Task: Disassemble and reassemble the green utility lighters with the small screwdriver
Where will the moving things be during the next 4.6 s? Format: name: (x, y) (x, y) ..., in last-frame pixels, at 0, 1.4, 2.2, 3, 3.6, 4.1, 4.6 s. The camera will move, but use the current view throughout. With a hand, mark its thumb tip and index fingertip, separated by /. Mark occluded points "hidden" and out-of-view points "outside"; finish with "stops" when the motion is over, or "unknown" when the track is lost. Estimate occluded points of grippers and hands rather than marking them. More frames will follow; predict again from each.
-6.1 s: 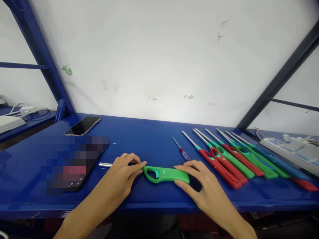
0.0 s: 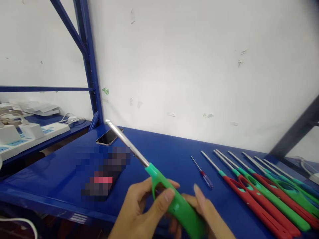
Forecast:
green utility lighter: hidden (170, 181) (188, 186) stops

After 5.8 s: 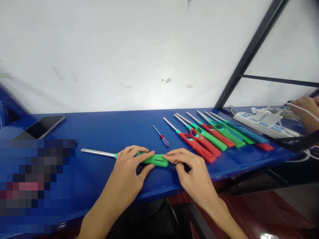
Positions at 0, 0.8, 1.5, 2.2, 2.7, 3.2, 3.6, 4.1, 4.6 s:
small screwdriver with red and purple handle: (161, 136) (162, 138) (164, 133) (183, 136) (180, 136) (177, 140) (177, 142) (171, 138) (170, 140)
right hand: (179, 161)/(162, 160) (166, 138)/(166, 139) (168, 134)/(166, 131) (187, 124)/(186, 116) (182, 126)/(183, 117) (180, 134)/(175, 125) (181, 134)/(177, 133) (172, 131)/(165, 118) (168, 135)/(168, 124)

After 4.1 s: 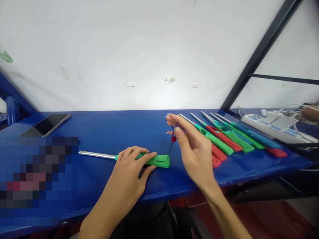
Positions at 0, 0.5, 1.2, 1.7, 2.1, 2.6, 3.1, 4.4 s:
small screwdriver with red and purple handle: (173, 139) (172, 141) (170, 143) (174, 142) (174, 141) (169, 144) (176, 143) (171, 141)
right hand: (175, 132)/(168, 117) (171, 135)/(170, 124) (174, 135)/(163, 124) (179, 132)/(169, 121) (174, 135)/(167, 123) (171, 136)/(161, 123) (169, 135)/(169, 130) (168, 132)/(161, 126)

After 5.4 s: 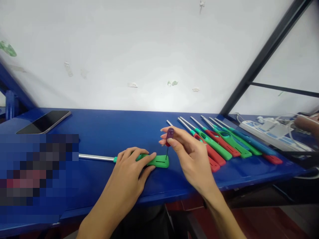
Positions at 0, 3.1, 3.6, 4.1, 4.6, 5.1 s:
green utility lighter: (142, 158) hidden hidden (175, 138) (175, 138) (169, 139)
small screwdriver with red and purple handle: (168, 143) (168, 136) stops

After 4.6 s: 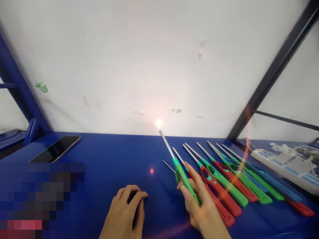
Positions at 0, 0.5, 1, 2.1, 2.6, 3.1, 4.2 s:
green utility lighter: (182, 175) (176, 175) (169, 179) hidden hidden (158, 183) (162, 193)
right hand: (184, 181)/(186, 165) (179, 186)/(182, 167) (176, 193)/(172, 169) unknown

